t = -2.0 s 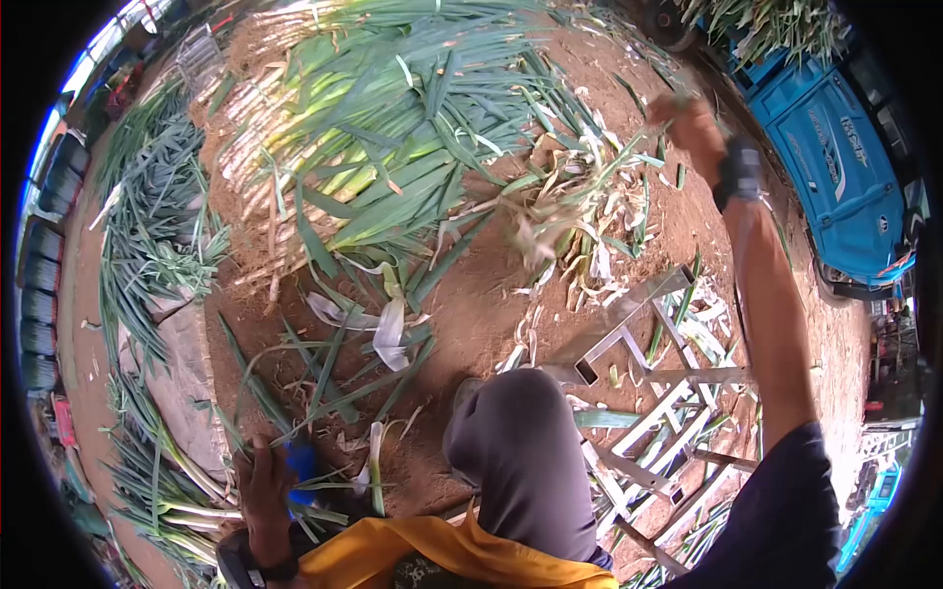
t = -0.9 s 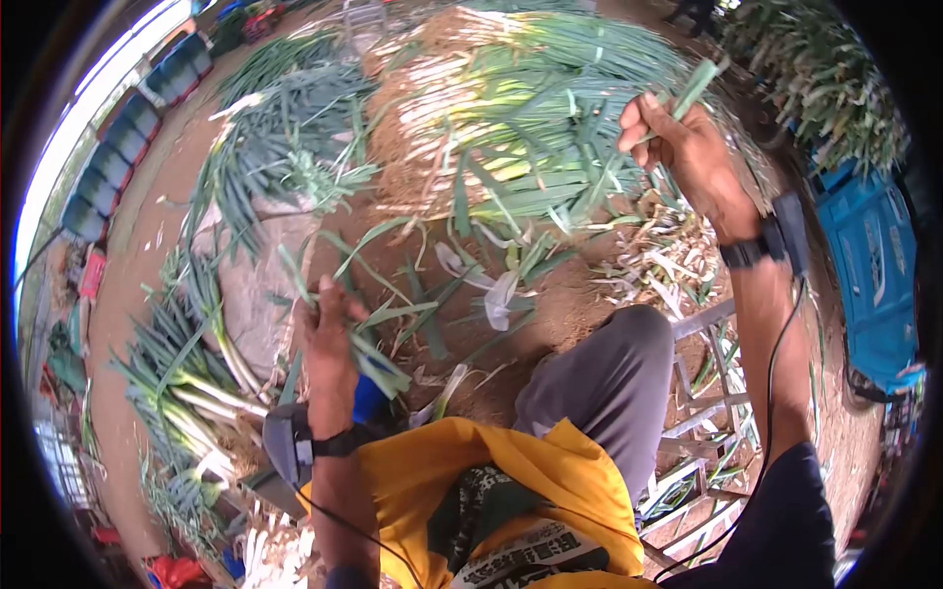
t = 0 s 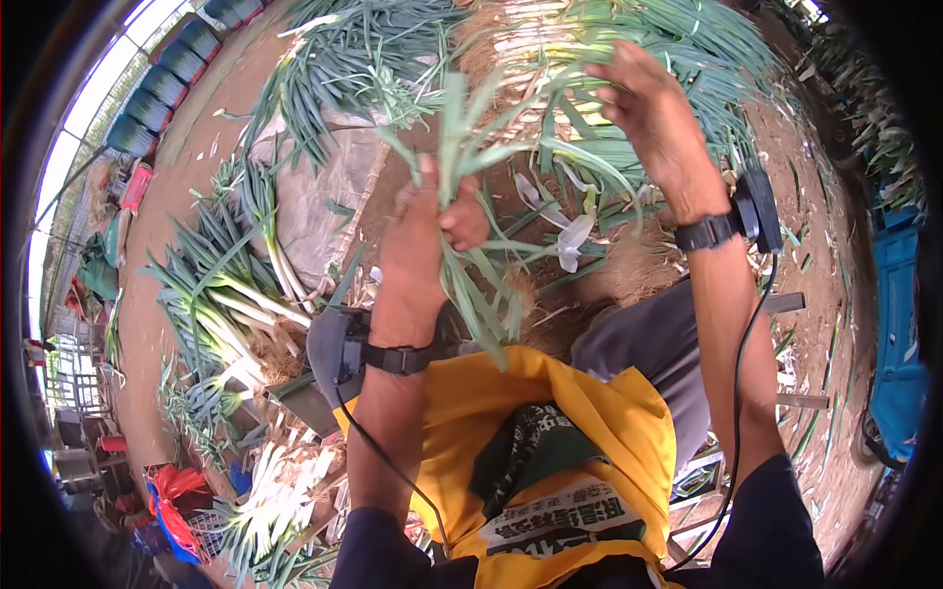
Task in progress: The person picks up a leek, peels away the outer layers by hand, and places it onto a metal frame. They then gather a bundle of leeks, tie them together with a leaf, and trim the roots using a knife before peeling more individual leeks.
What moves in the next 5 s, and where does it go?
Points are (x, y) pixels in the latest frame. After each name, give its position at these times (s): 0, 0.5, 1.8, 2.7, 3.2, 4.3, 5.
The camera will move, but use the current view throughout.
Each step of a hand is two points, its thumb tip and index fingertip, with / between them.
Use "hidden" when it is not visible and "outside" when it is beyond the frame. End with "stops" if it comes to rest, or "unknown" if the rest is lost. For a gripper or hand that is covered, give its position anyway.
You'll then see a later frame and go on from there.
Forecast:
bunch of green leek leaves: (454, 221) (376, 213) (413, 207) (499, 234) (582, 195) (523, 202) (448, 210)
left hand: (418, 158)/(470, 186) (354, 162)/(372, 170) (354, 172)/(424, 179) (483, 188)/(521, 215) (560, 221)/(549, 220) (556, 220)/(551, 203) (447, 177)/(466, 211)
right hand: (624, 55)/(606, 55) (508, 243)/(507, 224) (449, 272)/(470, 172) (520, 267)/(511, 237) (611, 229)/(624, 230) (546, 132)/(542, 154) (573, 217)/(536, 230)

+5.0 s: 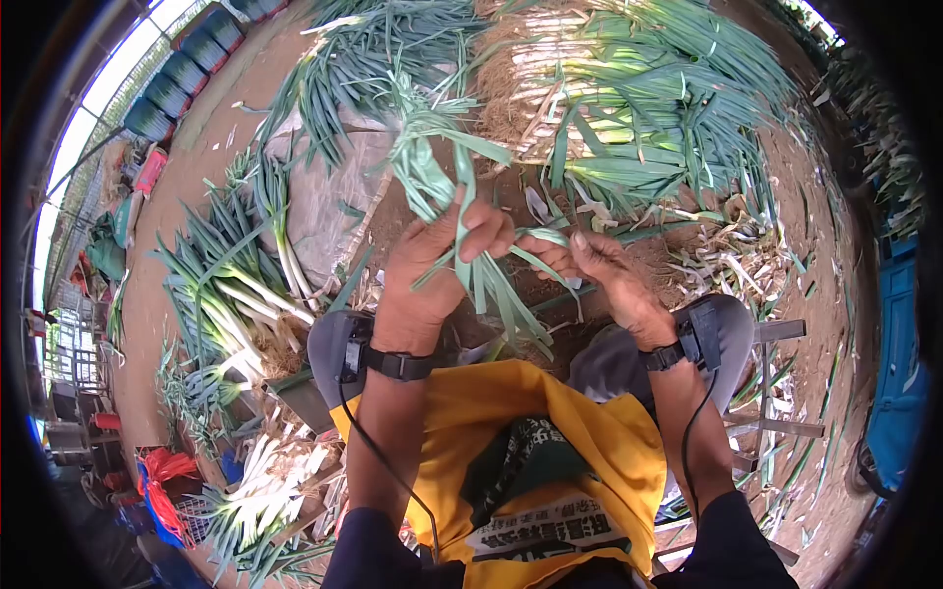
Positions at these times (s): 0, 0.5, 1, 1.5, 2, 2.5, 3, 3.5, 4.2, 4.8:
bunch of green leek leaves: (454, 221) (435, 185) (574, 276) (536, 224) (572, 228) (555, 231) (537, 237) (549, 238) (562, 248) (571, 244)
left hand: (454, 189)/(471, 223) (450, 182)/(464, 190) (564, 307)/(569, 286) (509, 251)/(510, 239) (564, 262)/(557, 268) (561, 251)/(550, 235) (545, 263)/(536, 232) (555, 255)/(548, 249) (556, 285)/(556, 241) (566, 276)/(562, 238)
right hand: (576, 235)/(539, 245) (627, 250)/(623, 257) (581, 178)/(592, 189) (587, 305)/(583, 299) (593, 256)/(584, 258) (581, 278)/(570, 260) (562, 309)/(556, 295) (556, 275)/(555, 258) (580, 271)/(582, 253) (593, 262)/(599, 250)

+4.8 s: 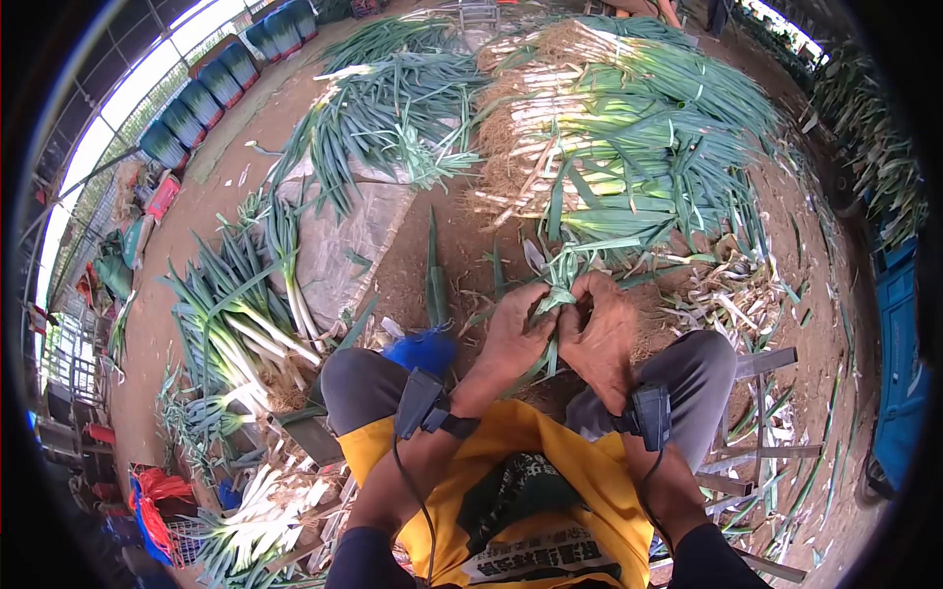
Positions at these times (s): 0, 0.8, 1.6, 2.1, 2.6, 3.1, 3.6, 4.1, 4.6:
bunch of green leek leaves: (557, 292) (549, 292) (568, 298) (578, 290) (569, 307) hidden hidden hidden hidden
left hand: (554, 321)/(550, 287) (547, 311)/(534, 284) (568, 314)/(567, 305) (569, 305)/(557, 297) (543, 349)/(541, 323) (133, 411)/(137, 415) (284, 379)/(295, 376) (307, 372)/(324, 361) (386, 317)/(398, 326)
right hand: (576, 307)/(581, 296) (558, 316)/(561, 302) (588, 300)/(588, 304) (649, 293)/(648, 302) (641, 289)/(639, 284) (618, 307)/(614, 312) (621, 359)/(619, 370) (648, 358)/(649, 366) (766, 364)/(757, 369)

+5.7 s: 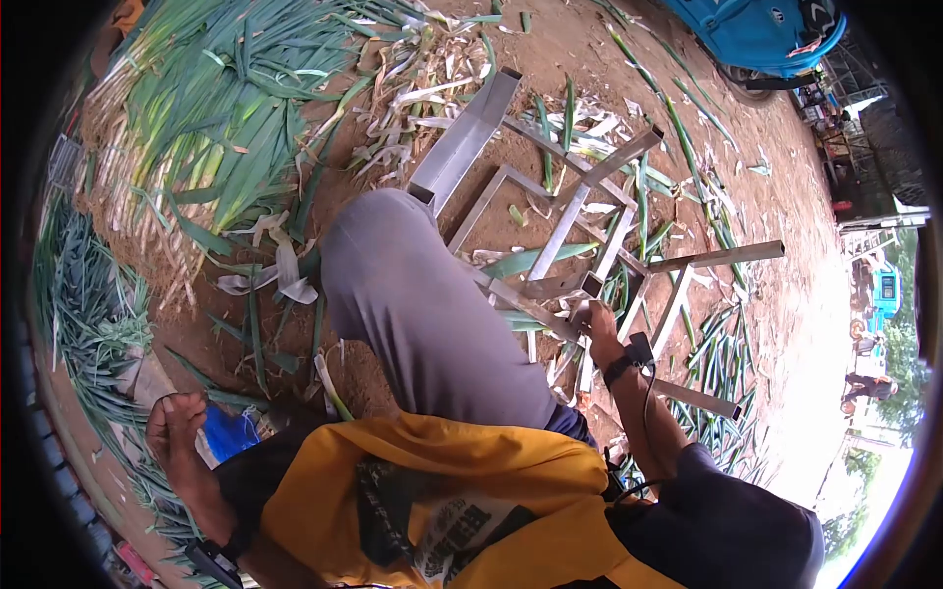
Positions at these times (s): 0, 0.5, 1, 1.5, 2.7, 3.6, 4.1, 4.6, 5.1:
long knife with red handle: hidden (584, 355) (576, 354) (569, 344) (592, 284) (596, 238) stops
left hand: (165, 401)/(181, 398) (181, 383)/(192, 387) (192, 386)/(201, 391) (196, 382)/(205, 388) (327, 278)/(338, 291) (387, 216)/(390, 240) (415, 187)/(414, 214) (419, 161)/(415, 187) (430, 158)/(401, 127)
right hand: (593, 294)/(580, 304) (571, 399)/(574, 403) (571, 400)/(574, 404) (570, 401)/(573, 405) (603, 308)/(582, 312) (595, 246)/(576, 261) (583, 247)/(574, 258) (585, 250)/(582, 257) (588, 249)/(585, 256)

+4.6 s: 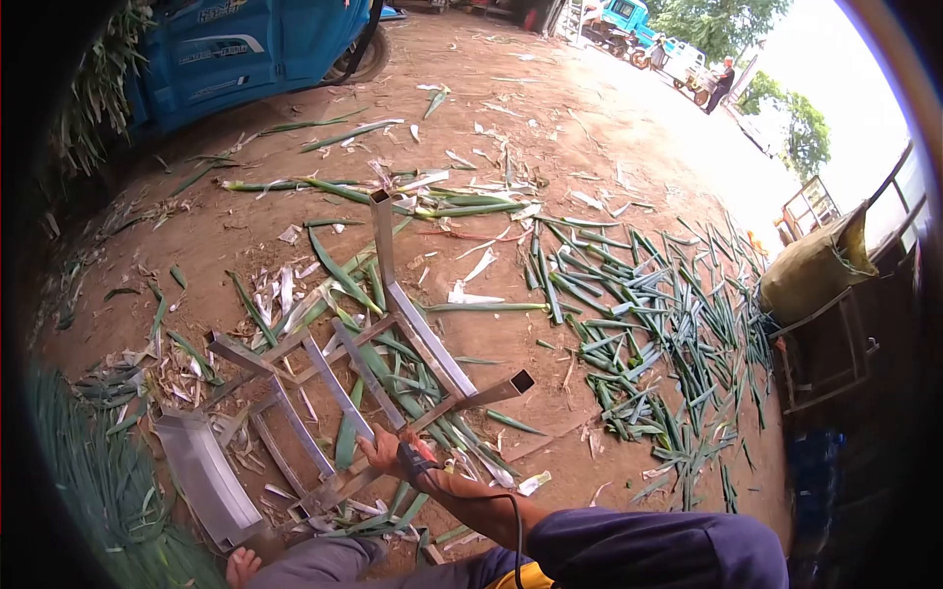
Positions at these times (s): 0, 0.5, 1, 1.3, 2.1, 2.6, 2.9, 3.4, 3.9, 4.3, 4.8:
left hand: (232, 550)/(252, 554) (233, 532)/(207, 525) (223, 536)/(201, 533) (222, 535)/(199, 529) (226, 542)/(196, 536) (223, 537)/(196, 532) (226, 538)/(197, 530) (225, 538)/(201, 533) (220, 542)/(199, 534) (224, 546)/(207, 539) outside
right hand: (359, 439)/(370, 433) (359, 439)/(368, 433) (360, 439)/(370, 437) (359, 438)/(370, 436) (384, 469)/(401, 469) (379, 467)/(394, 467) (378, 468)/(396, 472) (378, 468)/(398, 470) (375, 466)/(386, 473) (378, 466)/(382, 468) (400, 455)/(405, 452)

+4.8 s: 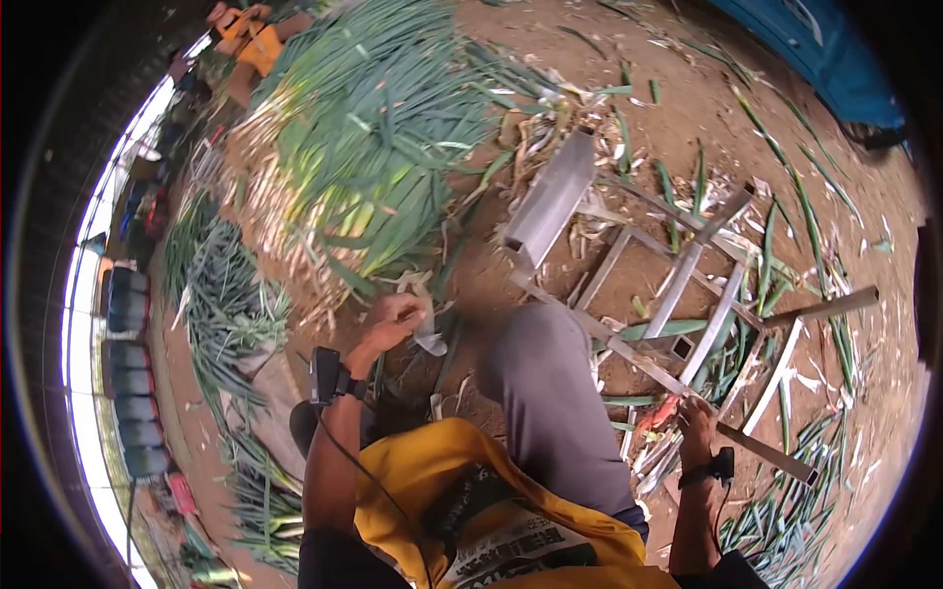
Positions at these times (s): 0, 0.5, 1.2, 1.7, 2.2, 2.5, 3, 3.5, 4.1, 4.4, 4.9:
tied bundle of leeks: (324, 133) (324, 133) (324, 133) (324, 133) (323, 167) (331, 168) (331, 169) (340, 173) (448, 207) (485, 206) (492, 203)
left hand: (424, 315)/(421, 315) (390, 353)/(378, 347) (323, 394)/(318, 390) (322, 385)/(311, 370) (288, 348)/(285, 335) (280, 338)/(277, 329) (266, 334)/(264, 325) (293, 347)/(291, 334) (302, 345)/(296, 338) (308, 347)/(301, 338) (314, 339)/(308, 330)
right hand: (698, 401)/(693, 401) (696, 231)/(690, 238) (315, 275)/(324, 275) (287, 243)/(289, 241) (270, 226)/(275, 218) (282, 226)/(279, 210) (271, 227)/(275, 209) (272, 229)/(275, 220) (419, 269)/(425, 266) (414, 164)/(420, 134) (420, 156)/(438, 148)

